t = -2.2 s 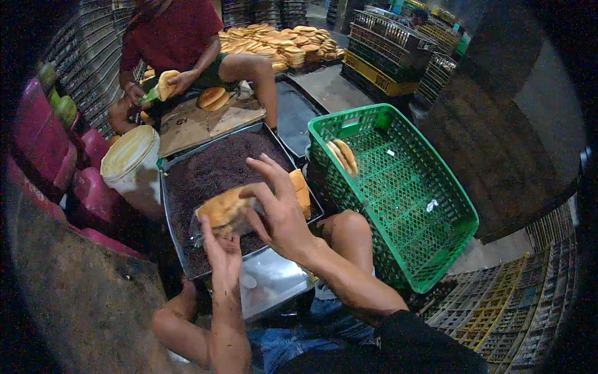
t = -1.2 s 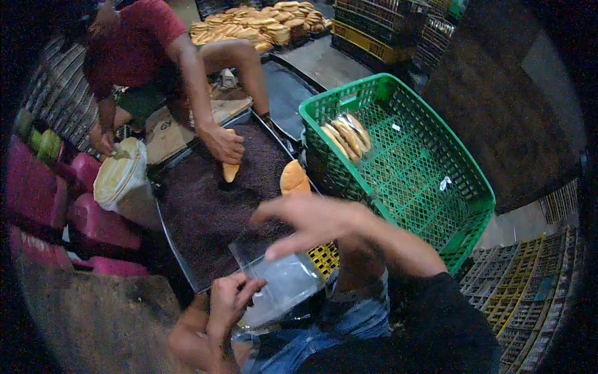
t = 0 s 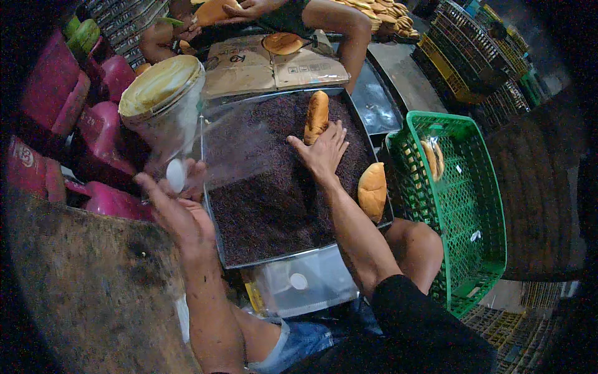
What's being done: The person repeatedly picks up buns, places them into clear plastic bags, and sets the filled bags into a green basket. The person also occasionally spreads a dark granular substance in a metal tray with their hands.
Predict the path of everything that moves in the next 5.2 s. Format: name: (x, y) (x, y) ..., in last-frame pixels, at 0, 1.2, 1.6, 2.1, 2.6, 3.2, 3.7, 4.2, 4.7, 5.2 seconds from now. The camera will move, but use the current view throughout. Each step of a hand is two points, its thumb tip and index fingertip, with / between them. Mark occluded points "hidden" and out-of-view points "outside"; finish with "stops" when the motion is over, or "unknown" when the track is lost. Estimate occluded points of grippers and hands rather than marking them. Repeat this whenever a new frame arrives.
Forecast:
golden filled bun 2: (317, 117) (316, 199) (423, 162) (451, 159) stops
golden filled bun 3: (216, 11) (216, 11) (216, 11) (216, 11) (216, 11) (216, 11) (332, 111) (401, 198) (444, 210) (396, 217)
clear plastic bag 2: (207, 154) (305, 201) (422, 162) (451, 159) stops
clear plastic bag 3: (304, 280) (304, 280) (304, 280) (315, 278) (344, 197) (313, 190) (207, 170) (270, 197) (262, 206) (368, 212)
left hand: (137, 177)/(169, 158) (274, 219)/(285, 190) (394, 238)/(368, 220) (320, 281)/(297, 289) (295, 208)/(332, 207) (235, 161)/(230, 164) (141, 188)/(179, 175) (182, 179)/(201, 169) (183, 190)/(219, 198) (293, 232)/(280, 172)
right hand: (294, 139)/(334, 121) (383, 242)/(399, 202) (427, 182)/(440, 147) (435, 128)/(439, 117) (394, 226)/(383, 219) (375, 196)/(363, 218) (318, 135)/(344, 129) (437, 175)/(418, 159) (477, 196)/(462, 169) (439, 210)/(430, 180)

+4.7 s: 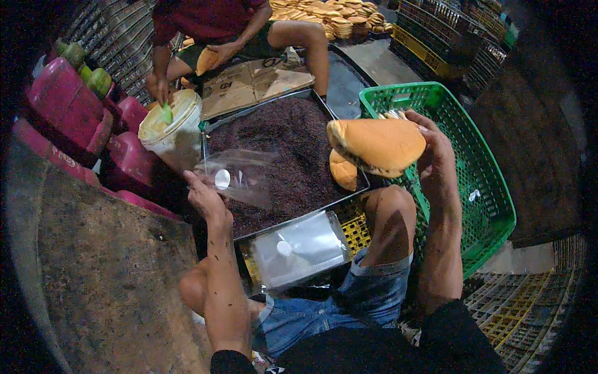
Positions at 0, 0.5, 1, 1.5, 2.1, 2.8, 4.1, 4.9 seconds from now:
golden filled bun 3: (377, 146) (329, 159) (297, 175) (427, 110) (428, 121) stops
golden filled bun 4: (207, 60) (207, 60) (207, 60) (207, 60) (207, 60) (207, 60) (315, 166) (358, 135)
clear plastic bag 3: (241, 178) (302, 158) (290, 180) (425, 110) (428, 121) stops
clear plastic bag 4: (297, 249) (297, 249) (297, 249) (302, 256) (276, 215) (268, 191) (244, 183) (340, 141)
left hand: (185, 170)/(212, 177) (243, 174)/(245, 147) (264, 185)/(275, 178) (308, 258)/(284, 268) (283, 229)/(284, 234) (222, 192)/(231, 196) (184, 196)/(198, 188) (324, 142)/(322, 142)
right hand: (416, 128)/(402, 114) (374, 148)/(367, 130) (305, 187)/(293, 153) (425, 109)/(437, 90) (296, 210)/(297, 198) (317, 174)/(321, 168) (343, 149)/(338, 143) (373, 165)/(369, 122)

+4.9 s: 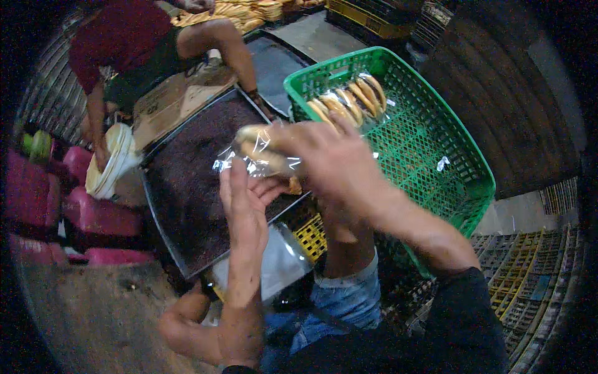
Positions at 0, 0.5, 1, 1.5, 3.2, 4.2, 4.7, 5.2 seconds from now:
golden filled bun 4: (271, 150) (385, 91) stops
golden filled bun 5: (293, 184) (293, 184) (293, 184) (293, 184) (228, 193) (400, 83) stops
clear plastic bag 4: (260, 155) (386, 91) stops
clear plastic bag 5: (278, 260) (267, 278) (256, 259) (256, 193) (222, 198) (400, 83) stops
clear plastic bag 6: hidden hidden hidden (265, 271) (265, 271) (259, 261) (252, 222) (99, 232)
left hand: (238, 165)/(245, 157) (263, 277)/(245, 285) (258, 263)/(253, 273) (189, 233)/(214, 225) (188, 225)/(200, 196) (267, 263)/(260, 273) (218, 220)/(231, 219) (93, 250)/(103, 246)
right hand: (307, 172)/(287, 125) (383, 77)/(385, 78) (272, 170)/(269, 142) (287, 237)/(286, 227) (237, 206)/(249, 159) (275, 230)/(276, 197) (299, 236)/(299, 236) (210, 176)/(218, 162)

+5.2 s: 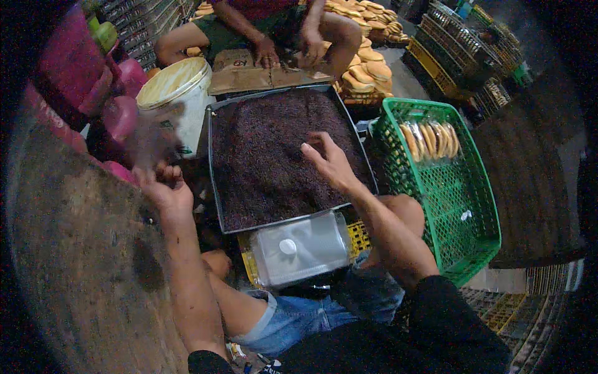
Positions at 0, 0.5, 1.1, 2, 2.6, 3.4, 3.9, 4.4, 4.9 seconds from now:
clear plastic bag 6: (157, 145) (142, 161) (122, 168) (121, 192) (142, 155) (149, 149) (171, 158) (188, 158) (253, 167)
dark chocolate sprinkles: (285, 157) (280, 169) (277, 164) (282, 166) (277, 159) (275, 166) (284, 155) (292, 154) (288, 144)
left hand: (136, 161)/(153, 162) (155, 159)/(168, 175) (150, 185)/(155, 195) (121, 219)/(135, 228) (144, 183)/(152, 197) (151, 167)/(158, 177) (151, 173)/(171, 167) (144, 171)/(166, 169) (197, 141)/(214, 147)
right hand: (305, 146)/(310, 139) (285, 96)/(295, 99) (249, 100)/(260, 100) (241, 128)/(247, 122) (285, 145)/(291, 117) (302, 99)/(305, 101) (339, 135)/(346, 134) (357, 123)/(355, 121) (320, 136)/(330, 122)

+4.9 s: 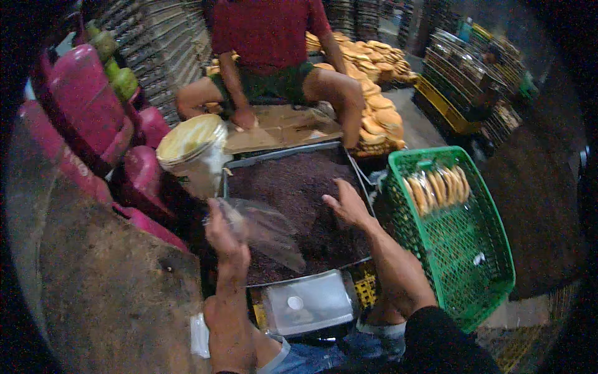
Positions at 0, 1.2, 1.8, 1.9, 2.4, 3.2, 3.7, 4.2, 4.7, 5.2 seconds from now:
clear plastic bag 6: (259, 231) (193, 195) (193, 218) (189, 221) (216, 207) (241, 206) (185, 203) (185, 230) (202, 228) (182, 235)
dark chocolate sprinkles: (294, 206) (291, 209) (288, 207) (290, 207) (289, 222) (303, 203) (294, 217) (293, 213) (286, 216) (295, 213)
left hand: (207, 204)/(223, 211) (177, 204)/(195, 204) (169, 225)/(185, 217) (167, 227)/(182, 217) (159, 216)/(184, 230) (220, 192)/(235, 197) (176, 216)/(191, 221) (160, 233)/(175, 222) (157, 234)/(170, 222) (157, 238)/(162, 230)
right hand: (326, 196)/(336, 181) (315, 252)/(325, 246) (288, 261)/(274, 242) (289, 258)/(275, 246) (330, 212)/(332, 203) (307, 229)/(309, 220) (330, 206)/(342, 189) (352, 208)/(363, 209) (262, 245)/(257, 215) (257, 230)/(256, 215)

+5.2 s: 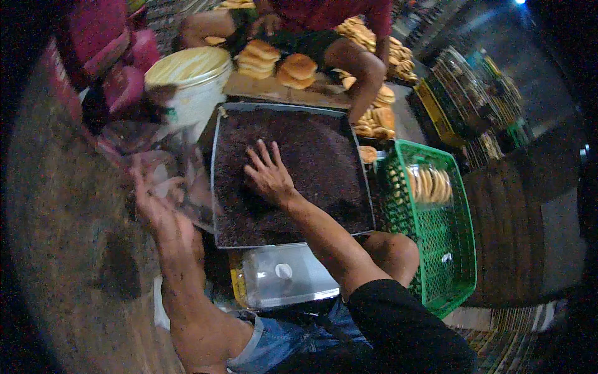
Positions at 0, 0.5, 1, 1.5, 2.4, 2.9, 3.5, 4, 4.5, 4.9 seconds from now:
clear plastic bag 6: (173, 173) (216, 144) (270, 167) (243, 164) (224, 127) (213, 134) (248, 179) (178, 135) (178, 130) (170, 122)
dark chocolate sprinkles: (294, 173) (296, 174) (320, 176) (366, 175) (341, 176) (330, 172) (303, 173) (291, 177) (316, 182) (297, 176)
left hand: (141, 172)/(147, 163) (169, 147)/(195, 151) (225, 140)/(241, 160) (217, 135)/(226, 145) (198, 136)/(213, 146) (189, 145)/(205, 148) (198, 153)/(220, 150) (186, 156)/(195, 179) (188, 160)/(195, 180) (180, 156)/(191, 179)
right hand: (248, 183)/(249, 166) (347, 162)/(351, 161) (355, 168)/(352, 157) (321, 204)/(324, 196) (315, 216)/(319, 197) (318, 221)/(317, 200) (303, 238)/(300, 225) (314, 222)/(320, 203) (365, 167)/(365, 159) (303, 219)/(312, 215)

